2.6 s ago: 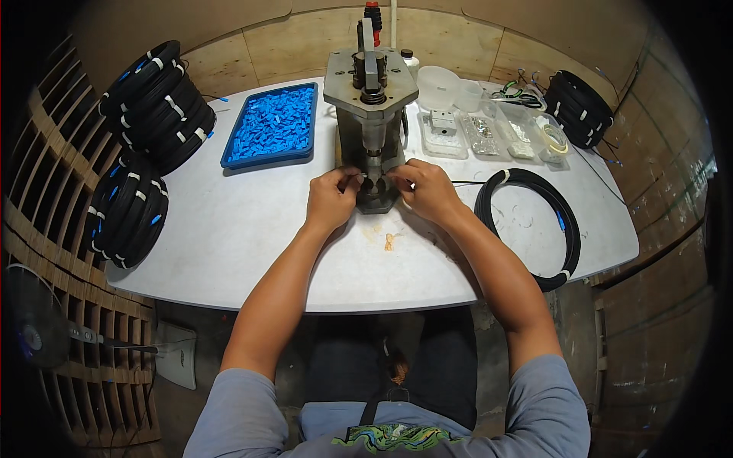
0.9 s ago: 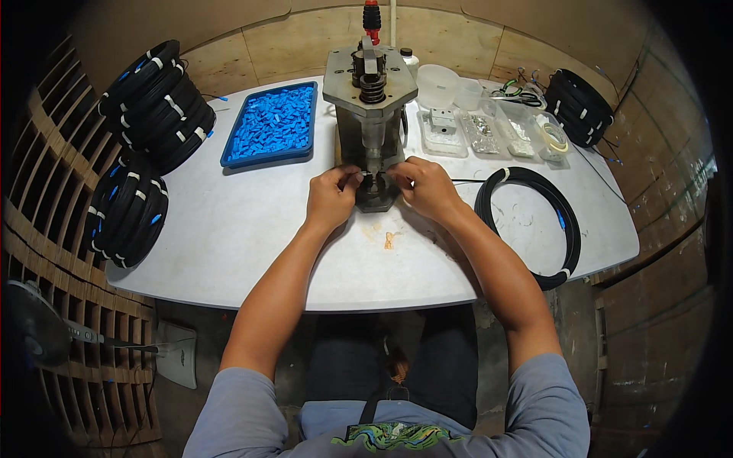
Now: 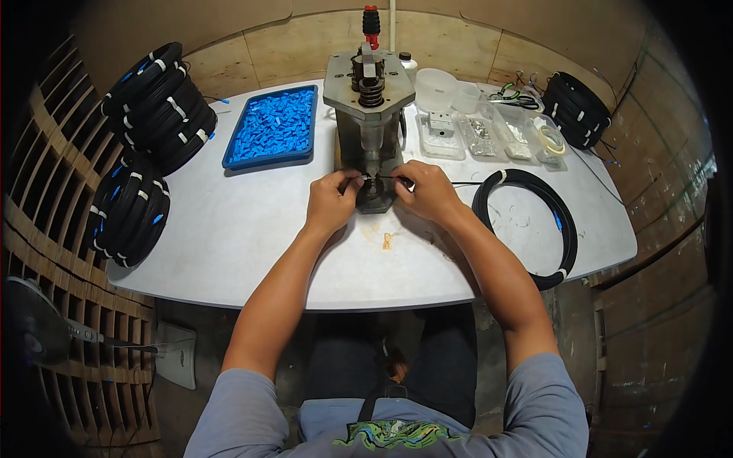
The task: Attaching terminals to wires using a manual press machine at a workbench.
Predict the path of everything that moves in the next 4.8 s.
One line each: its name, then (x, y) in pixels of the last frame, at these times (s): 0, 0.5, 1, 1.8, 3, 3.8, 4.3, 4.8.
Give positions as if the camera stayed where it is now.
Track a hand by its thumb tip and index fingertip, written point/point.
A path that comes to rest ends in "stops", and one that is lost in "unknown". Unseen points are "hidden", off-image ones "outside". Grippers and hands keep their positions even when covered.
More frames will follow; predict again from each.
left hand: (359, 181)/(358, 176) (365, 199)/(364, 194) (373, 210)/(372, 205) (372, 207)/(370, 202) stops
right hand: (399, 184)/(397, 176) (405, 199)/(403, 192) (415, 211)/(415, 205) (412, 211)/(410, 205) unknown

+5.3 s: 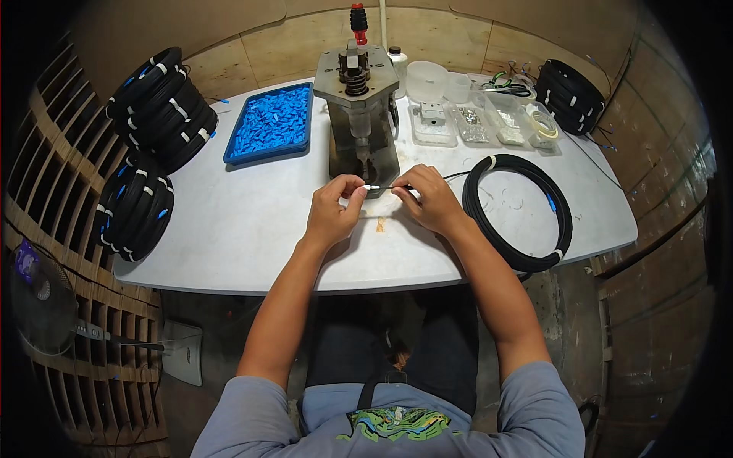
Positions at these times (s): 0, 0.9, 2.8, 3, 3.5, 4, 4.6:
left hand: (363, 191)/(360, 188) (364, 189)/(363, 182) (364, 189)/(363, 184) (365, 187)/(364, 183) (364, 187)/(363, 185) (360, 186)/(358, 182) (460, 144)/(457, 136)
right hand: (397, 192)/(402, 188) (397, 195)/(401, 192) (399, 190)/(401, 187) (398, 194)/(400, 189) (397, 192)/(399, 188) (410, 178)/(412, 171) (476, 113)/(473, 112)

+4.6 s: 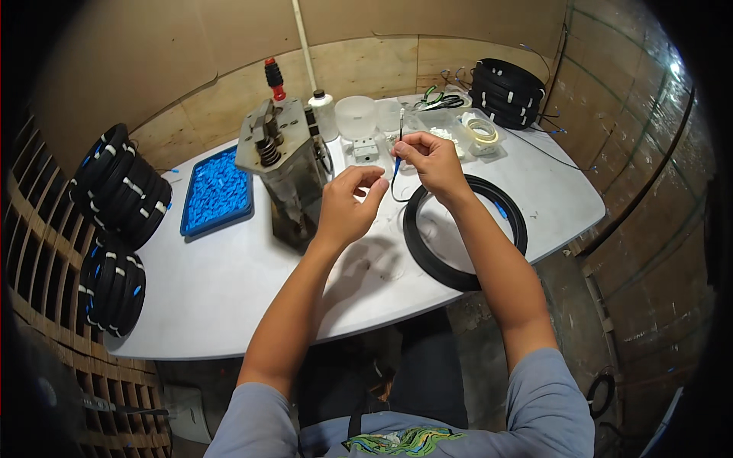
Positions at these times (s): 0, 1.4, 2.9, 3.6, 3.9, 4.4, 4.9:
coiled black cable with connector: (465, 232) (462, 218) stops
left hand: (386, 184)/(383, 176) (394, 155)/(389, 162) (399, 166)/(394, 170) (394, 163)/(390, 169) (386, 145)/(387, 151) (384, 132)/(388, 137) (382, 135)/(387, 139)
right hand: (399, 146)/(398, 145) (392, 141)/(388, 147) (397, 140)/(395, 144) (394, 146)/(389, 151) (389, 151)/(387, 155) (391, 148)/(383, 154) (391, 151)/(387, 160)

